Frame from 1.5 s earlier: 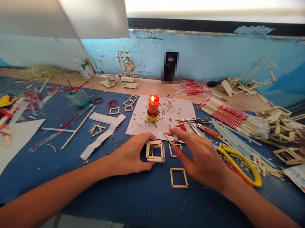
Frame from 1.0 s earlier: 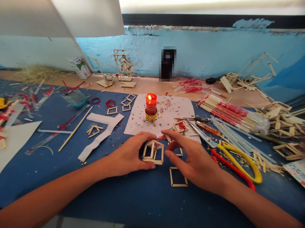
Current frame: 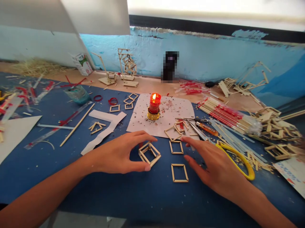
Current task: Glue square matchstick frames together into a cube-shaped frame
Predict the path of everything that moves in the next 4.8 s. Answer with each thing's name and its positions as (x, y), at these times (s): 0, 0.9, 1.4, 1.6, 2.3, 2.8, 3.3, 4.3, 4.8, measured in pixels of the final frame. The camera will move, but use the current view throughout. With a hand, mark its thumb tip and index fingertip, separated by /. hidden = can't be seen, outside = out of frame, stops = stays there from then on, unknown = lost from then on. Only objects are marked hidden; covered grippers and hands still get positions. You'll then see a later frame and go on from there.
cube-shaped wooden stick frame: (150, 155) (149, 155) (149, 155) (149, 154) (149, 155) (149, 155) (149, 155) (155, 157) (156, 158)
square wooden stick frame: (176, 147) (176, 147) (176, 147) (176, 147) (176, 147) (176, 147) (176, 147) (176, 155) (183, 153)
left hand: (151, 166)/(158, 142) (153, 144)/(153, 146) (151, 141)/(152, 140) (151, 139)/(151, 140) (153, 141)/(151, 142) (151, 140)/(151, 140) (154, 167)/(147, 133) (150, 167)/(154, 152) (151, 168)/(153, 150)
right hand: (188, 154)/(182, 138) (159, 149)/(156, 145) (185, 140)/(181, 132) (238, 120)/(227, 116) (204, 126)/(206, 132) (188, 144)/(184, 143) (182, 176)/(178, 162) (182, 161)/(181, 164) (190, 160)/(187, 163)

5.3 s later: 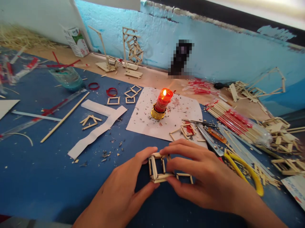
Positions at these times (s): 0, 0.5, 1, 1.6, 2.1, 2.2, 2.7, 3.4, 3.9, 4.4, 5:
square wooden stick frame: (163, 167) (162, 167) (162, 166) (162, 165) (161, 166) (160, 166) (159, 166) (159, 167) (159, 166) (159, 167) (202, 168)
left hand: (153, 179)/(154, 151) (154, 180)/(160, 164) (153, 181)/(161, 163) (159, 175)/(165, 171) (159, 174)/(162, 174) (158, 175)/(162, 174) (159, 176)/(167, 168) (155, 176)/(158, 152) (156, 176)/(160, 154) (156, 175)/(162, 153) (156, 175)/(159, 151)
right hand: (170, 174)/(168, 180) (169, 183)/(162, 163) (171, 184)/(167, 150) (169, 162)/(164, 149) (169, 162)/(163, 152) (169, 162)/(164, 152) (170, 163)/(165, 153) (166, 165)/(163, 152) (168, 163)/(164, 152) (165, 164)/(166, 151) (204, 161)/(202, 164)

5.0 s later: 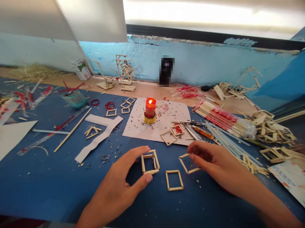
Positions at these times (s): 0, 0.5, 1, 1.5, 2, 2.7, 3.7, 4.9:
cube-shaped wooden stick frame: (150, 162) (150, 170) (151, 162) (152, 156) stops
square wooden stick frame: (190, 163) (154, 169) (174, 166) (193, 162) stops
left hand: (146, 171)/(148, 150) (149, 174)/(154, 157) (151, 168)/(156, 149) (150, 169)/(155, 142) (147, 165)/(154, 143) (144, 166)/(153, 146) (146, 166)/(152, 151) (148, 166)/(153, 153)
right hand: (187, 155)/(187, 158) (157, 164)/(159, 166) (162, 154)/(160, 149) (212, 137)/(207, 137) (204, 137)/(200, 138) (169, 163)/(157, 161) (166, 166)/(157, 161) (165, 167)/(158, 163)

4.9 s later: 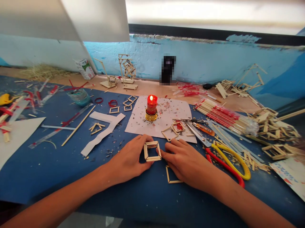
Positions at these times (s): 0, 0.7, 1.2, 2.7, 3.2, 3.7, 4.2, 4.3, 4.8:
short translucent glue stick: hidden hidden hidden (204, 126) (178, 131) (166, 146) stops
left hand: (150, 160)/(154, 147) (151, 158)/(153, 144) (151, 156)/(152, 142) (150, 159)/(153, 143) (147, 161)/(152, 141) (147, 162)/(152, 142) (145, 160)/(143, 157) (146, 160)/(150, 155) (147, 163)/(154, 163)
right hand: (166, 161)/(159, 158) (225, 143)/(217, 143) (224, 135)/(222, 139) (207, 132)/(211, 133) (184, 145)/(172, 139) (171, 160)/(159, 151) (164, 161)/(159, 151) stops

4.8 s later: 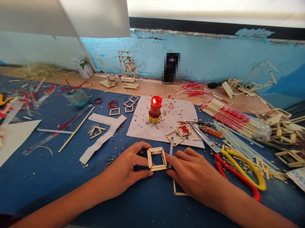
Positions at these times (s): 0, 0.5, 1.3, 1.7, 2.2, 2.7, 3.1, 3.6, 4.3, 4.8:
cube-shaped wooden stick frame: (157, 159) (157, 159) (156, 159) (157, 159) (157, 159) (157, 159) (157, 159) (157, 158) (158, 160) (159, 166)
short translucent glue stick: (171, 151) (171, 152) (208, 145) (175, 95) (171, 98) (171, 98) (174, 98) (184, 148) (176, 132) (170, 141)
left hand: (152, 171)/(159, 171) (153, 171)/(160, 169) (153, 171)/(157, 172) (153, 172)/(157, 173) (152, 172)/(156, 172) (152, 173)/(157, 171) (153, 173)/(155, 172) (153, 173)/(153, 175) (152, 172)/(158, 171) (149, 176)/(156, 176)
right hand: (168, 169)/(162, 158) (169, 170)/(163, 160) (188, 138)/(182, 139) (175, 93)/(173, 95) (169, 99)/(170, 98) (170, 100)/(168, 98) (171, 101)/(170, 98) (185, 148)/(184, 148) (173, 130)/(174, 135) (166, 141)/(169, 143)

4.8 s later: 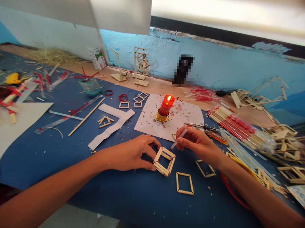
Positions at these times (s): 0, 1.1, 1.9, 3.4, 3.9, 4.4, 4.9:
cube-shaped wooden stick frame: (164, 161) (165, 162) (165, 162) (165, 162) (165, 162) (165, 162) (164, 155)
short translucent glue stick: (179, 139) (176, 145) (178, 147) hidden hidden hidden (188, 132)
left hand: (154, 169)/(161, 170) (154, 167)/(164, 170) (156, 164)/(163, 163) (157, 163)/(162, 161) (156, 163)/(161, 161) (157, 163)/(164, 160) (157, 161)/(163, 159)
right hand: (175, 138)/(176, 141) (173, 149)/(171, 150) (174, 152)/(172, 153) (176, 151)/(170, 154) (174, 152)/(172, 155) (176, 153)/(172, 156) (181, 132)/(178, 133)

